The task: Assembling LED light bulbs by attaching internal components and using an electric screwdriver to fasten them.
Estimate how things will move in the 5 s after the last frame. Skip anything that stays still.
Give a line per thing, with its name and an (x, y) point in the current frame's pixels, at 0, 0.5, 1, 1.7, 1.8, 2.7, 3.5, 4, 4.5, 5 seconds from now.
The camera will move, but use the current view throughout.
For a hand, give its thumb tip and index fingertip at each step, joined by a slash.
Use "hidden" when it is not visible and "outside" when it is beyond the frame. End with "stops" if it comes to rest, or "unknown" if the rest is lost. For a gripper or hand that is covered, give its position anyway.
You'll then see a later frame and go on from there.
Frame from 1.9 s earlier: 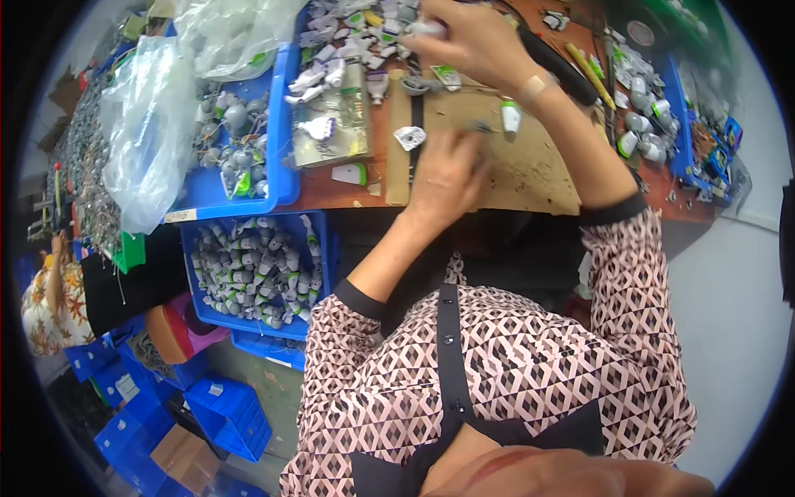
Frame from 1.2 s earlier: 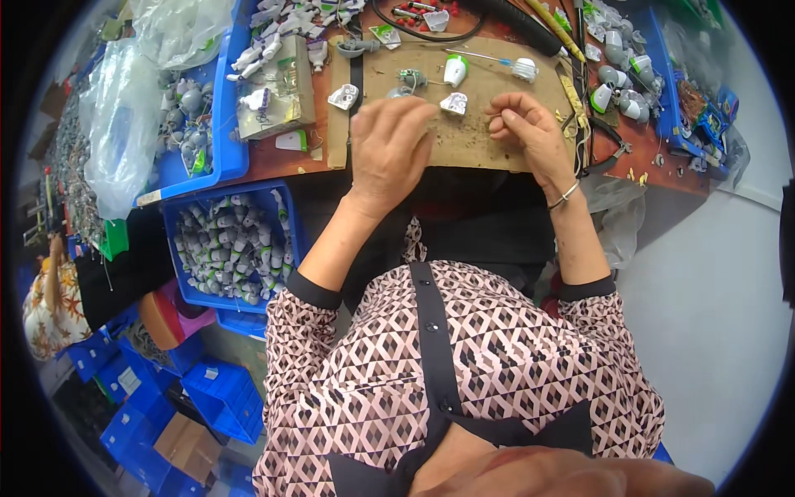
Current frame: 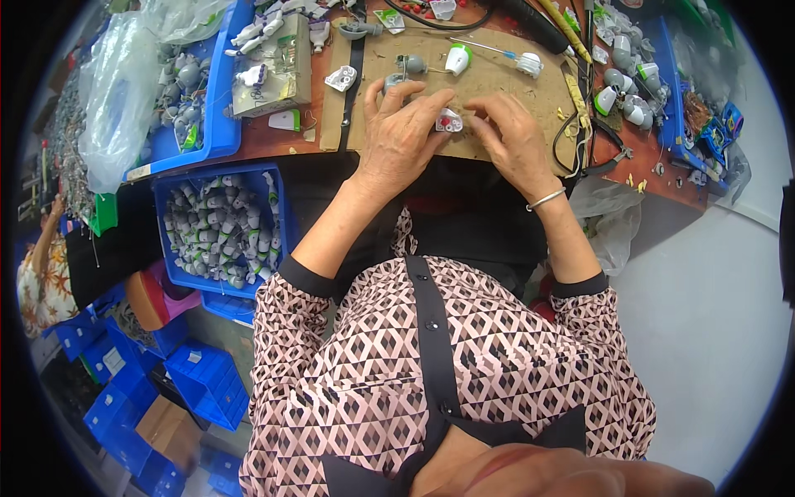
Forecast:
white housing half with button hole: (448, 121) (446, 122) (445, 116) (441, 115) (440, 115) hidden (435, 109) (435, 109) (440, 121) (446, 115)
small red button: (447, 122) (447, 122) (447, 122) (439, 117) (438, 116) hidden (435, 110) (435, 110) hidden hidden
large gray ball with wire: (395, 83) (395, 83) (395, 83) (395, 83) (395, 83) (415, 150) (414, 191) (415, 156) (412, 151) (422, 154)
small gray ball joint: (414, 65) (414, 65) hidden hidden hidden (476, 143) (480, 136) (481, 134) hidden hidden
white and green shell: (457, 58) (457, 58) hidden hidden hidden (484, 174) hidden hidden hidden (474, 173)
left hand: (442, 132)/(453, 92) (446, 133)/(452, 96) (415, 108)/(428, 85) (428, 131)/(445, 102) (432, 131)/(443, 101) (398, 106)/(419, 102) (431, 157)/(433, 158) (436, 126)/(432, 131) (429, 123)/(424, 125) (438, 120)/(435, 113)
right hand: (475, 120)/(472, 105) (473, 130)/(456, 120) (408, 55)/(394, 40) (380, 56)/(384, 46) (377, 56)/(382, 47) (440, 97)/(441, 134) (445, 152)/(449, 159) (453, 125)/(464, 124) (447, 121)/(462, 125) (450, 120)/(458, 107)

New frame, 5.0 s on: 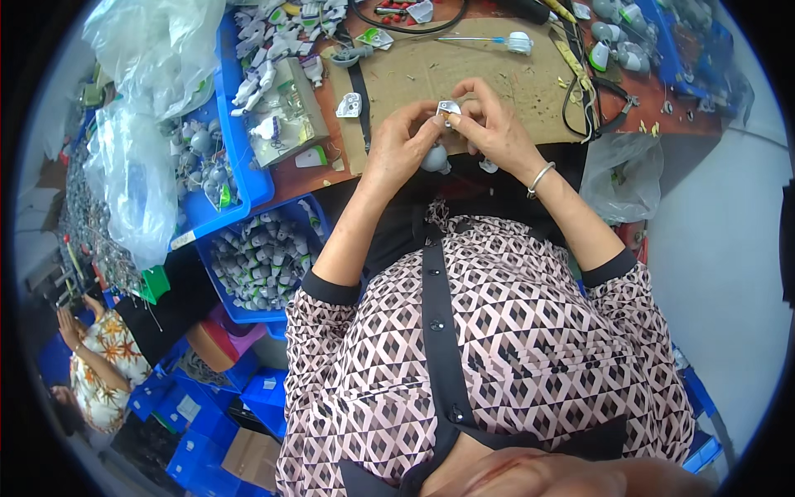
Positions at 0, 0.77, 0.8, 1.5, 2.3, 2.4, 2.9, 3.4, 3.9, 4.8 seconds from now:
white housing half with button hole: (448, 112) (426, 113) (426, 113) (423, 113) (425, 119) (425, 117) (429, 122) (410, 142) (400, 126) (392, 125)
large gray ball with wire: (434, 158) (425, 155) (425, 154) (420, 153) (417, 158) (418, 157) (420, 160) (392, 174) (401, 159) (399, 159)
small gray ball joint: hidden (460, 122) (459, 122) (455, 122) (429, 113) (428, 114) (431, 114) (412, 111) (393, 108) (385, 110)
white and green shell: (489, 165) (473, 160) (473, 160) (478, 159) hidden hidden hidden hidden (369, 76) (369, 76)
black electric screwdriver: (528, 9) (528, 9) (528, 9) (528, 9) (528, 9) (528, 9) (528, 9) (528, 9) (528, 9) outside
left hand: (438, 120)/(436, 113) (422, 118)/(426, 109) (422, 118)/(426, 109) (413, 115)/(418, 112) (418, 121)/(424, 116) (418, 121)/(423, 115) (420, 123)/(426, 120) (403, 110)/(425, 134) (377, 97)/(401, 104) (370, 98)/(391, 100)
right hand: (449, 117)/(455, 101) (431, 121)/(432, 102) (430, 120)/(432, 102) (450, 134)/(451, 112) (429, 120)/(432, 104) (427, 120)/(431, 104) (427, 117)/(437, 98) (404, 134)/(402, 102) (410, 115)/(409, 101) outside

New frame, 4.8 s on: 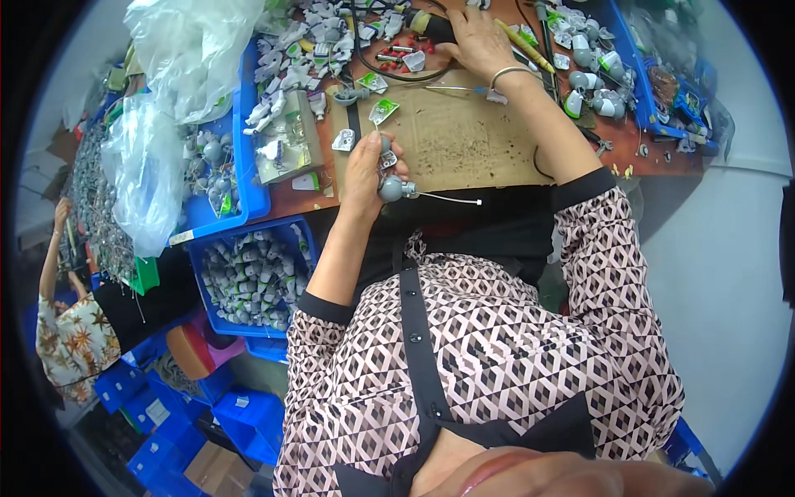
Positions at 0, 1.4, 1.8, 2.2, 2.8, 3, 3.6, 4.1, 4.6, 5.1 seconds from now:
white housing half with button hole: (388, 159) (385, 150) (377, 153) (372, 154) (372, 154) (371, 155) (370, 156) (370, 157) (384, 149) (385, 149)
small gray ball joint: (384, 144) (380, 136) (369, 139) (366, 140) (365, 138) (365, 139) (364, 141) (365, 140) (378, 134) (379, 134)
black electric screwdriver: (453, 32) (382, 91) (393, 83) (406, 83) (408, 84) (406, 83) (411, 78) (409, 81) (417, 80) (407, 79)
left hand: (373, 132)/(390, 136) (365, 125)/(387, 128) (354, 129)/(376, 131) (347, 130)/(369, 131) (346, 130)/(369, 131) (345, 131)/(367, 132) (344, 133)/(367, 132) (345, 132)/(369, 132) (361, 123)/(382, 126) (361, 122)/(384, 126)
right hand: (444, 40)/(453, 15) (376, 27)/outside (400, 20)/outside (422, 25)/outside (427, 35)/outside (430, 34)/outside (454, 40)/outside (433, 46)/(434, 4) (423, 99)/(447, 8) (409, 97)/(431, 9)

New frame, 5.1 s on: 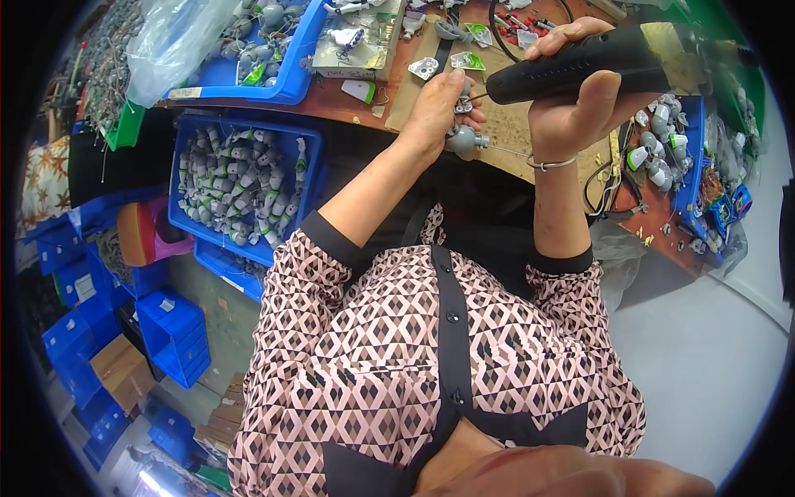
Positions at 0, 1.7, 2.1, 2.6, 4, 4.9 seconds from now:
black electric screwdriver: (601, 65) (604, 63) (614, 68) (606, 65) (614, 87) (614, 89)
left hand: (458, 67)/(472, 83) (456, 68)/(469, 85) (464, 76)/(474, 88) (466, 76)/(474, 91) (465, 78)/(475, 91) (471, 80)/(479, 93)
right hand: (610, 83)/(646, 34) (627, 79)/(587, 22) (631, 89)/(585, 29) (647, 173)/(634, 80) (656, 170)/(579, 57) (665, 179)/(582, 66)

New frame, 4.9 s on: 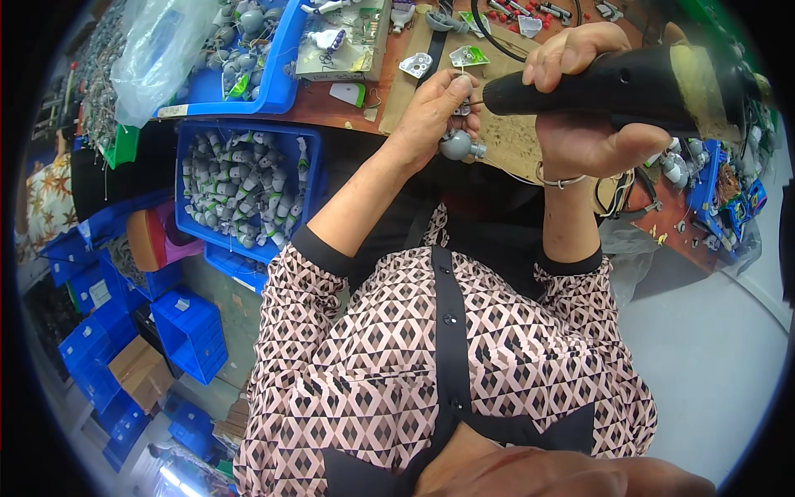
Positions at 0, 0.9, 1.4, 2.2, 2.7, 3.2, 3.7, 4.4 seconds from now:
white housing half with button hole: (463, 108) hidden hidden (457, 71) (461, 84) (467, 89) (480, 100) (482, 93)
large gray ball with wire: (456, 145) (467, 133) (473, 127) (470, 107) (500, 95) (482, 109) (488, 121) (502, 114)
small gray ball joint: hidden hidden hidden (449, 51) (452, 65) (459, 66) (480, 77) (479, 74)
white and green shell: (468, 56) (468, 56) (468, 56) (445, 55) (431, 54) (442, 48) (465, 53) hidden
black electric screwdriver: (621, 89) (586, 100) outside outside stops
left hand: (466, 74)/(476, 86) (467, 81)/(470, 97) (480, 65)/(485, 72) (430, 42)/(456, 38) (434, 56)/(459, 49) (444, 58)/(468, 49) (467, 65)/(486, 63) (467, 66)/(471, 68)
right hand: (676, 192)/(584, 61) (582, 144)/(533, 44) outside (491, 110)/(497, 76) (497, 112)/(504, 79) (497, 93)/(483, 123) (517, 93)/(476, 106) (524, 96)/(476, 100)

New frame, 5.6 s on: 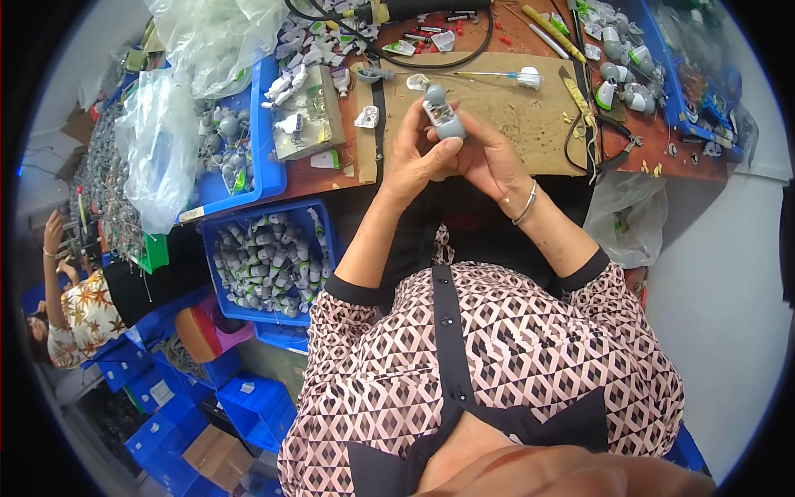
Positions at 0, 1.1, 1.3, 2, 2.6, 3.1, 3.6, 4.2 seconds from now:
white housing half with button hole: (439, 112) (407, 104) (412, 106) (432, 115) (441, 130) (444, 128) (462, 129) (460, 127)
large gray ball with wire: (450, 129) (405, 121) (401, 118) (418, 127) (426, 133) (423, 137) (443, 137) (441, 136)
small gray ball joint: (435, 94) (411, 87) (422, 91) (448, 108) hidden hidden (471, 122) (473, 118)
white and green shell: (419, 82) (433, 77) (433, 89) (456, 97) (447, 102) (475, 106) (501, 112) (508, 117)
plain white housing half: (530, 76) (530, 76) (531, 77) (532, 84) (443, 125) (441, 125) (464, 136) (464, 134)
thin screwdriver with blue collar: (508, 75) (508, 75) (497, 75) (506, 38) stops
left hand: (456, 140)/(437, 95) (418, 116)/(416, 99) (400, 112)/(418, 104) (415, 119)/(429, 111) (429, 126)/(439, 125) (434, 146)/(431, 125) (454, 154)/(454, 120) (423, 105)/(421, 97)
right hand: (468, 110)/(438, 109) (458, 119)/(454, 111) (501, 76)/(499, 61) (531, 96)/(526, 73) (449, 134)/(442, 113) (461, 139)/(453, 116) (484, 117)/(472, 88) outside

